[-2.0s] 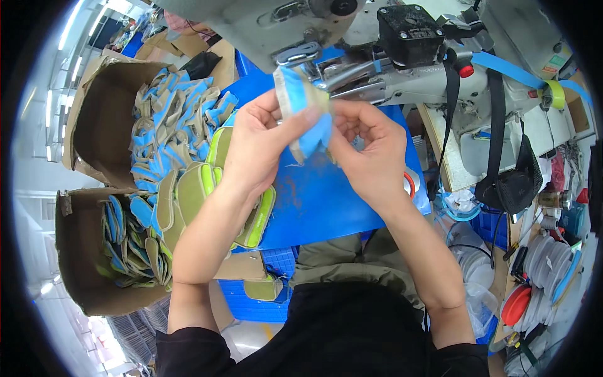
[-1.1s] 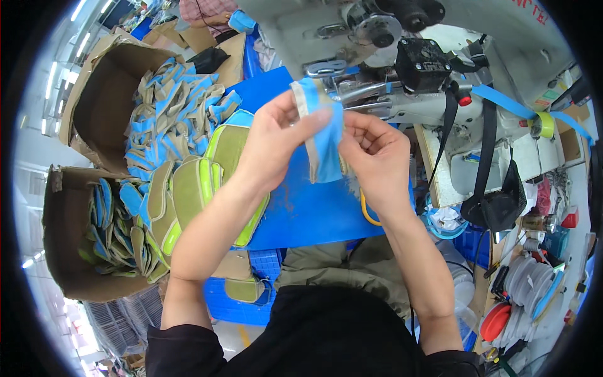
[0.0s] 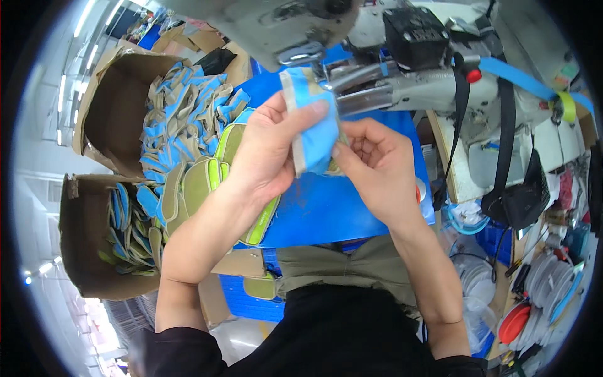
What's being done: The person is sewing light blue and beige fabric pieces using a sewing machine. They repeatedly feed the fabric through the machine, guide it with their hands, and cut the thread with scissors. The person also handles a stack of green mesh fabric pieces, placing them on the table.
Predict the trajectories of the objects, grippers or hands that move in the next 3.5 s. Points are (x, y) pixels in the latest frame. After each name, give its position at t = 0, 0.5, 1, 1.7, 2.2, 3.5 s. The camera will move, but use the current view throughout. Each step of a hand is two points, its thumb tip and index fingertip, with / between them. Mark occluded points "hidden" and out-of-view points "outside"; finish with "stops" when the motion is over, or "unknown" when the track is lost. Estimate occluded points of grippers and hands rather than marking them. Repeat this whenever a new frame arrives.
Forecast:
left hand: (320, 105)/(320, 95) (329, 104)/(326, 92) (318, 107)/(328, 103) (326, 107)/(329, 109) (318, 117)/(324, 114) (313, 119)/(318, 108)
right hand: (334, 147)/(329, 132) (338, 149)/(334, 130) (338, 138)/(335, 122) (337, 142)/(333, 125) (337, 140)/(338, 122) (330, 133)/(339, 114)

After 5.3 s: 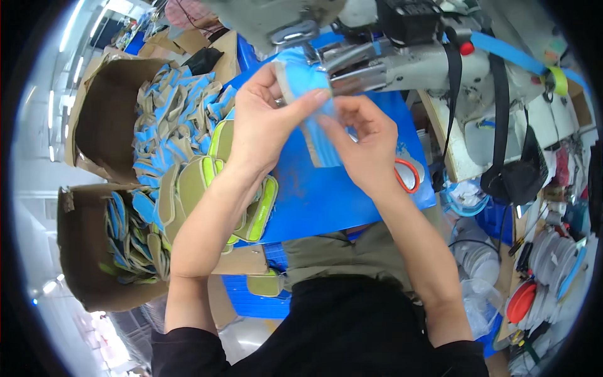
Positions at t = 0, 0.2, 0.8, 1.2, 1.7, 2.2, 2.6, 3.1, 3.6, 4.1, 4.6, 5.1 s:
blue and beige pouch with green mesh panel: (307, 102) (315, 117) (311, 139) (317, 132) (323, 131) (324, 128) (321, 130) (321, 129) (318, 125) (313, 112) (306, 86) (303, 78)
left hand: (323, 95)/(307, 71) (326, 93)/(311, 67) (283, 69)/(289, 68) (281, 69)/(291, 68) (329, 89)/(309, 71) (326, 84)/(305, 63) (317, 84)/(304, 65) (326, 93)/(307, 74) (332, 95)/(311, 71) (330, 89)/(310, 66) (325, 77)/(308, 58) (302, 70)/(314, 76)
right hand: (320, 123)/(327, 108) (324, 124)/(329, 110) (318, 131)/(321, 106) (327, 132)/(320, 112) (335, 124)/(324, 104) (430, 73)/(412, 74) (381, 101)/(379, 98) (327, 119)/(322, 96) (333, 122)/(325, 99) (332, 111)/(323, 91) (361, 102)/(361, 81) unknown

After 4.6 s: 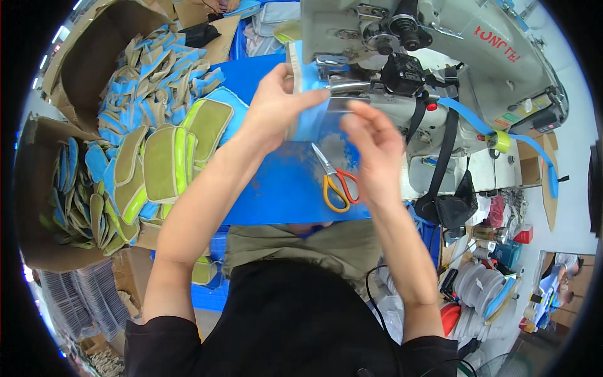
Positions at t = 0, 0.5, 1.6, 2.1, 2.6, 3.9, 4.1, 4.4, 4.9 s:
blue and beige pouch with green mesh panel: (307, 94) (314, 88) (274, 158) (274, 172) (274, 176) (280, 198) (273, 197) stops
scissors with yellow and red handles: (333, 175) (333, 175) (336, 181) (310, 177) (345, 179) (341, 177) stops
left hand: (326, 94)/(315, 73) (311, 82)/(315, 89) (252, 138)/(268, 133) (256, 144)/(275, 144) (266, 204)/(278, 189) (247, 200)/(243, 186) (239, 210)/(229, 193) (236, 208)/(234, 192) (235, 208)/(234, 192)
right hand: (348, 120)/(351, 106) (569, 82)/(569, 83) (348, 207)/(357, 175) (298, 203)/(312, 171) (344, 199)/(357, 181) (319, 180)/(319, 167) (284, 202)/(273, 189) (266, 214)/(252, 203) (263, 213)/(253, 202)

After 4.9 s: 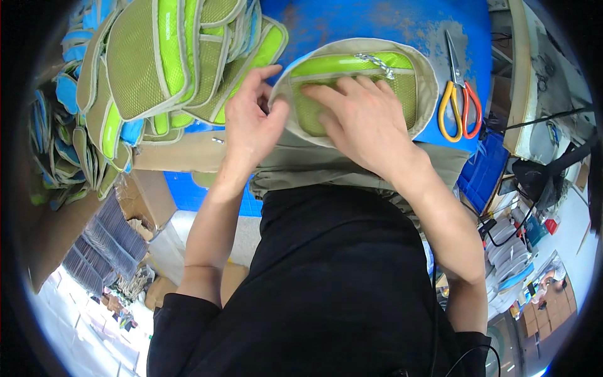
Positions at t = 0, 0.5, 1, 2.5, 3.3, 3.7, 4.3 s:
blue and beige pouch with green mesh panel: (352, 92) (350, 76) (345, 69) (358, 112) (362, 128) hidden hidden
left hand: (279, 100)/(278, 73) (289, 80)/(275, 62) (343, 47)/(327, 35) (342, 73)/(324, 90) (324, 105)/(326, 103) (269, 93)/(261, 62) outside
right hand: (332, 114)/(316, 94) (453, 104)/(462, 86) (422, 116)/(424, 96) (435, 115)/(435, 102) (446, 130)/(428, 124) (471, 36)/(457, 20) (460, 116)/(465, 98)

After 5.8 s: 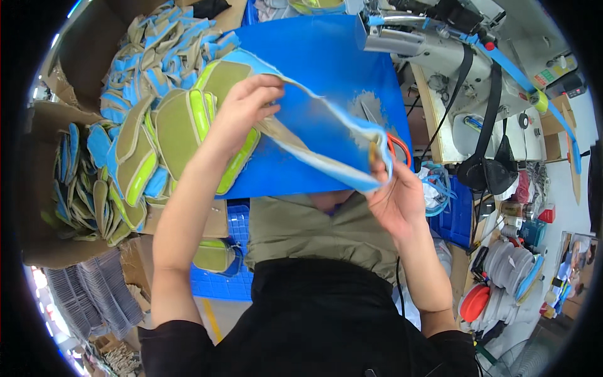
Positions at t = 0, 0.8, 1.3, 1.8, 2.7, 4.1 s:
blue and beige zippered fabric loop: (320, 137) (312, 147) (300, 165) (309, 152) (311, 170) (311, 163)
left hand: (275, 90)/(285, 84) (270, 134)/(297, 137) (248, 84)/(285, 100) (228, 81)/(263, 75) (297, 149)/(313, 138) (321, 173)/(309, 132)
right hand: (394, 157)/(378, 148) (316, 193)/(313, 169) (337, 237)/(346, 230) (372, 218)/(374, 210) (330, 190)/(337, 175) (338, 177)/(339, 175)

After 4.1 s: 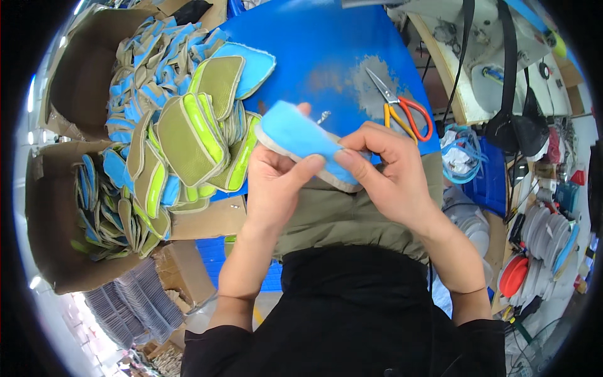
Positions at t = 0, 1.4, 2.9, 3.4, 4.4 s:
blue and beige zippered fabric loop: (309, 146) (330, 171) (314, 213) (307, 184) (311, 180)
green mesh panel with lime stripe: (190, 138) (190, 138) (189, 127) (292, 136) (317, 140)
left hand: (321, 156)/(303, 112) (327, 171)/(312, 169) (184, 165)/(178, 157) (260, 159)/(267, 143) (292, 157)/(278, 156)
right hand: (341, 158)/(343, 154) (353, 171)/(359, 168) (350, 252)/(341, 250) (334, 165)/(336, 155) (340, 171)/(345, 165)

